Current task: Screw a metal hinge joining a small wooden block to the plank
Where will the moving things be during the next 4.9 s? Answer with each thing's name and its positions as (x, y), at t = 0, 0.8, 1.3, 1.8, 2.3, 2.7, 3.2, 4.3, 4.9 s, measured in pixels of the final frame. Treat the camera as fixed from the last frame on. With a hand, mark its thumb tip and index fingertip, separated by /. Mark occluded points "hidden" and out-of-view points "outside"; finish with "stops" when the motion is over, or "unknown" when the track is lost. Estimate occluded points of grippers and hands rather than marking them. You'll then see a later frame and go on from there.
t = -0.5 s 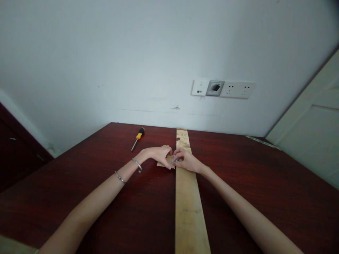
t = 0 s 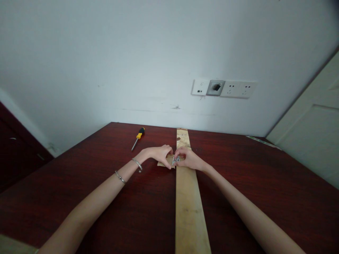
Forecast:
yellow and black screwdriver: (139, 136) (139, 136) (139, 136) (139, 135) (142, 124) (167, 122) (177, 130) (182, 126) (181, 126)
left hand: (171, 168)/(171, 157) (170, 169)/(173, 155) (143, 129)/(140, 129) (143, 134)/(139, 134) (146, 121)/(142, 125) (174, 122)/(169, 123) (181, 132)/(178, 132) (169, 174)/(173, 156) (170, 172)/(174, 158)
right hand: (174, 164)/(175, 160) (183, 152)/(182, 151) (185, 142)/(184, 144) (185, 135)/(184, 138) (191, 127)/(189, 127) (182, 122)/(182, 113) (176, 127)/(179, 120) (182, 123)/(184, 111) (182, 123)/(184, 111)

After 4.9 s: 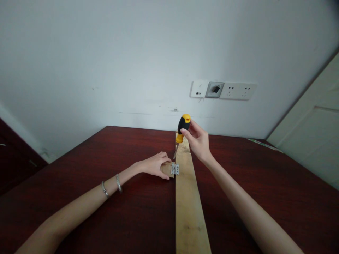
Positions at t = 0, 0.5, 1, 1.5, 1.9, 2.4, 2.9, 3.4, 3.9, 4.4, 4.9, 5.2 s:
yellow and black screwdriver: (181, 136) (179, 137) (179, 138) (178, 139) (178, 139) (178, 140) (179, 140) (177, 140) stops
right hand: (181, 130)/(183, 116) (180, 131)/(182, 118) (179, 132)/(182, 118) (179, 133)/(180, 119) (179, 133)/(179, 120) (180, 133)/(177, 124) (176, 134)/(184, 116) (178, 135)/(181, 114) (178, 134)/(177, 119) (179, 137)/(176, 118) (177, 140)/(173, 123) (177, 140)/(173, 121)

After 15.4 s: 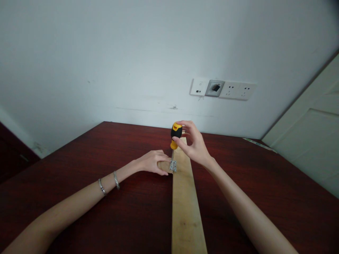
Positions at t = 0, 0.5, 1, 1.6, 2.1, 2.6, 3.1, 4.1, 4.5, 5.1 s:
right hand: (175, 139)/(176, 125) (172, 141)/(174, 125) (174, 139)/(174, 125) (174, 139)/(174, 123) (172, 140)/(174, 125) (175, 139)/(174, 125) (176, 138)/(174, 124) (183, 134)/(184, 118) (181, 135)/(182, 120) (177, 140)/(176, 123)

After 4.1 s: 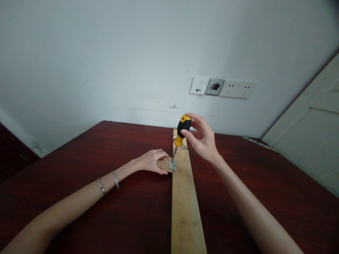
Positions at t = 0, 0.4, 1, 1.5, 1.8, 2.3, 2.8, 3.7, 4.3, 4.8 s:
right hand: (183, 132)/(184, 116) (182, 134)/(182, 118) (177, 138)/(177, 121) (172, 142)/(174, 123) (177, 139)/(175, 123) (180, 135)/(174, 120) (177, 137)/(176, 122) (176, 139)/(176, 123) (182, 136)/(176, 120) (180, 138)/(179, 121)

